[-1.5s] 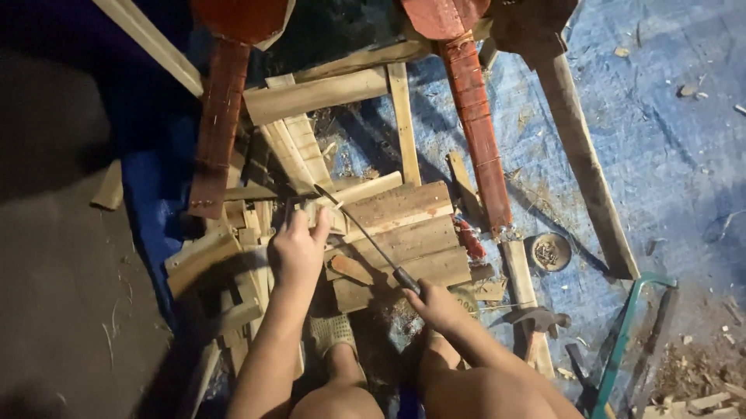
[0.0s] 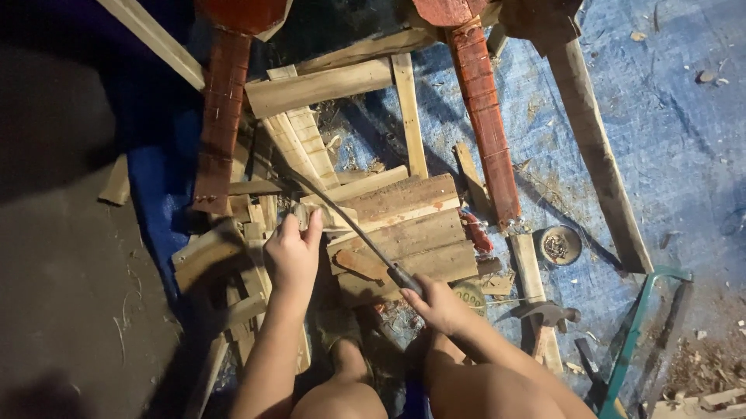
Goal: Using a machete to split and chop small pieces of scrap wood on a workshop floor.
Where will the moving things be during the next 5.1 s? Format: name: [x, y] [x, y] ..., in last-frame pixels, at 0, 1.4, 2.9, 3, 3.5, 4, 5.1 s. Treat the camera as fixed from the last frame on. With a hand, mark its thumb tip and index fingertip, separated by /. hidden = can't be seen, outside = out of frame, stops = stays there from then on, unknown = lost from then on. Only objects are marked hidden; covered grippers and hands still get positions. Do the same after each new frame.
hooked machete: [368, 242] [375, 245] [370, 244] [371, 247] [374, 240] [388, 243] [436, 229]
pale split wood block: [312, 218] [325, 217] [326, 224] [322, 225] [328, 226] [308, 238] [278, 250]
left hand: [322, 211]/[302, 235] [330, 210]/[310, 231] [332, 217]/[311, 236] [334, 218]/[310, 238] [343, 220]/[321, 234] [279, 245]/[283, 251] [262, 300]/[261, 297]
right hand: [406, 295]/[411, 293] [409, 288]/[419, 282] [406, 294]/[416, 292] [408, 292]/[416, 285] [407, 293]/[417, 292] [426, 302]/[429, 299] [450, 292]/[456, 297]

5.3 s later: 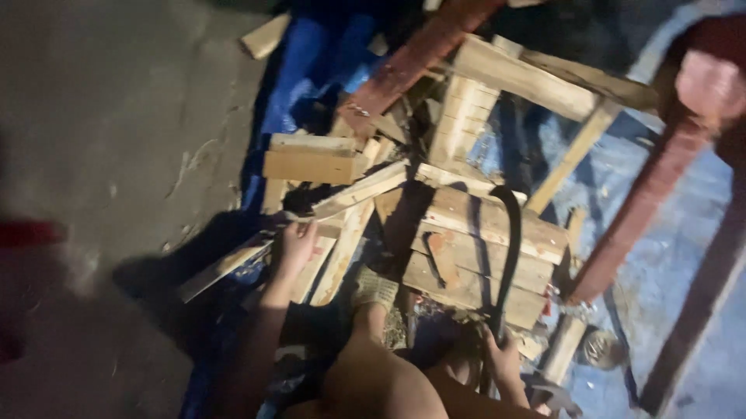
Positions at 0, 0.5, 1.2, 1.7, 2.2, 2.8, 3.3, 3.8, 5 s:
hooked machete: [508, 274] [501, 281] [496, 275] [497, 262] [506, 254] [502, 252] [501, 251] [536, 254] [548, 245]
small reddish wood piece: [444, 260] [444, 260] [467, 235] [469, 228] [474, 229] [476, 231] [482, 229] [477, 231] [390, 224]
left hand: [314, 224]/[314, 232] [420, 251]/[445, 237] [454, 239]/[450, 232] [466, 234]/[455, 228] [469, 235]/[460, 230] [473, 238]/[464, 233] [478, 235]/[469, 232] [470, 237]/[461, 233] [378, 238]/[378, 229]
right hand: [485, 331]/[489, 333] [479, 331]/[482, 335] [492, 325]/[484, 323] [498, 302]/[487, 312] [507, 296]/[504, 305] [503, 293]/[499, 303] [499, 288]/[482, 297] [515, 290]/[504, 298] [541, 291]/[517, 298]

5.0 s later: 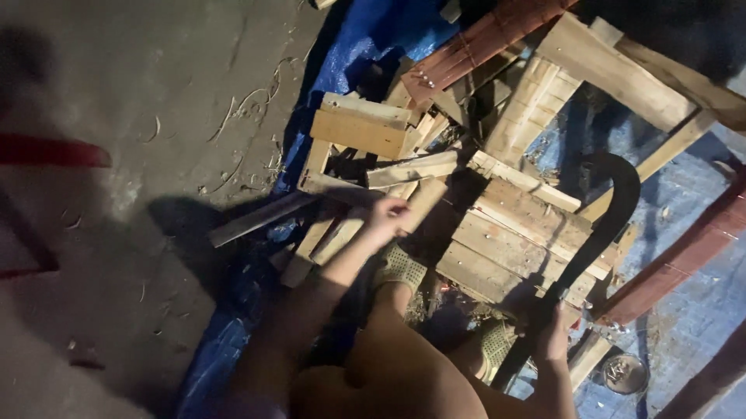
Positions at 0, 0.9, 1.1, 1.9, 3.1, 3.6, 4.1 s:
pale split wood block: [413, 170] [413, 170] [413, 170] [393, 159] [425, 153] stops
small reddish wood piece: [421, 204] [473, 217] [497, 235] [505, 241] stops
small nailed wooden frame: [356, 144] [356, 144] [356, 144] [339, 130] [338, 114] [346, 103] [344, 108]
left hand: [408, 216]/[409, 206] [451, 224]/[458, 215] [478, 242]/[477, 223] [342, 189]/[357, 143] [347, 140]/[352, 119] [379, 112]/[378, 108] [324, 162]/[302, 172]

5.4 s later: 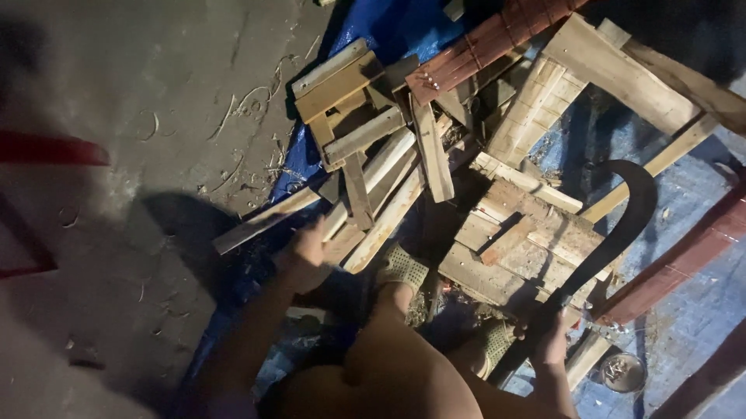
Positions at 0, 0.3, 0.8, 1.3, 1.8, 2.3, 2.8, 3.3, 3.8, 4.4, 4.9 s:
hooked machete: [589, 268] [590, 270] [585, 268] [588, 275] [576, 272] [571, 273] [567, 276] [573, 289] [571, 293] [570, 289] [577, 287]
short flat wooden plank: [339, 247] [328, 260] [337, 248] [335, 236] [315, 236] [320, 233] [393, 233] [513, 272] [494, 268] [493, 268] [396, 164]
left hand: [325, 246]/[319, 214] [304, 219]/[301, 191] [333, 264]/[320, 242] [317, 242]/[308, 240] [300, 257]/[282, 258] [284, 256]/[277, 253] [342, 233]/[340, 216] [464, 247]/[459, 234] [447, 244]/[425, 233] [436, 257]/[429, 252] [349, 195]/[350, 200]
right hand: [563, 306]/[539, 308] [566, 309]/[533, 309] [559, 309]/[528, 311] [565, 319]/[536, 316] [551, 306]/[519, 305] [548, 310]/[517, 309] [547, 311]/[515, 312] [545, 316]/[521, 315] [549, 317]/[525, 316] [548, 315]/[530, 317] [558, 323]/[523, 324]

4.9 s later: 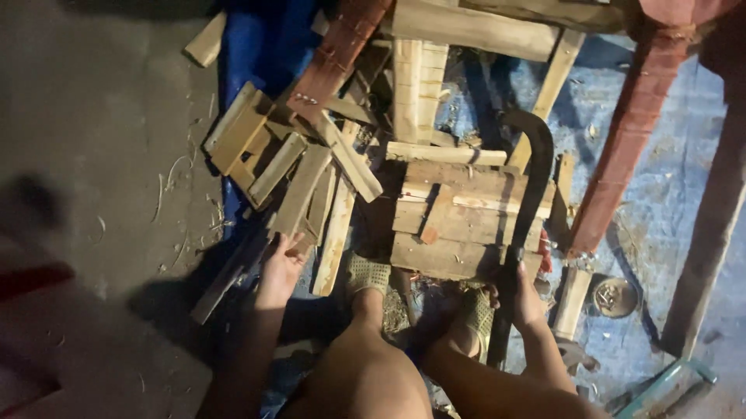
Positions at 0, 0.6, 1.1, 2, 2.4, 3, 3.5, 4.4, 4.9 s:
hooked machete: [525, 219] [524, 221] [529, 221] [525, 221] [530, 222] [543, 247] [566, 263] [553, 258] [543, 271]
short flat wooden plank: [301, 191] [276, 215] stops
long narrow wooden slat: [321, 206] [321, 206] [321, 206] [317, 211] [341, 220] [413, 217] [484, 236] stops
dark metal file: hidden hidden hidden hidden hidden [415, 302] [415, 302] [412, 320] [440, 291]
left hand: [284, 234]/[288, 237] [292, 245]/[290, 240] [308, 225]/[306, 211] [299, 253]/[297, 242] [317, 258]/[314, 248] [397, 262]/[386, 240] [448, 261]/[448, 238] [406, 290]/[407, 290] [404, 301]/[406, 284]
right hand: [522, 260]/[492, 276] [524, 260]/[489, 269] [524, 266]/[491, 275] [521, 261]/[497, 273] [526, 261]/[496, 272] [537, 275]/[531, 284] [553, 295]/[550, 307] [541, 297]/[553, 307] [534, 305]/[551, 307]

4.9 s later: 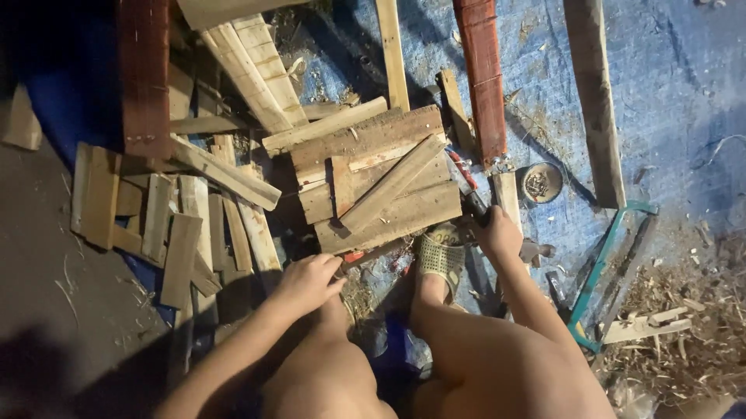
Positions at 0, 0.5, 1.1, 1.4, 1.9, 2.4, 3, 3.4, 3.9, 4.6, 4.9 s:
hooked machete: [469, 189] [472, 218] stops
dark metal file: [371, 256] [385, 219] [432, 222] [495, 218] [487, 208] [501, 220] stops
teal hacksaw: [611, 271] [611, 271] [611, 271] [611, 271] [611, 271] [611, 271] [611, 271] [631, 257] [621, 272] stops
yellow-handled knife: [561, 298] [561, 298] [561, 298] [561, 298] [561, 298] [555, 298] [550, 298] [586, 265] [567, 206] [448, 293] [431, 283]
left hand: [342, 281]/[338, 264] [391, 261]/[377, 254] [400, 230]/[389, 214] [376, 226]/[371, 202] [378, 233]/[371, 207] [369, 231]/[362, 206] [379, 229]/[373, 203] [383, 226]/[376, 200] [386, 231]/[373, 201] [414, 266]/[415, 250] [398, 259]/[400, 246]
right hand: [472, 224]/[488, 217] [424, 258]/[430, 246] [424, 254]/[430, 256] [490, 242]/[502, 239] [489, 232]/[500, 225] [565, 284]/[579, 276] [547, 291]/[550, 292] [624, 253]/[626, 253] [600, 192]/[610, 194] [414, 281]/[421, 273] [416, 280]/[415, 264]

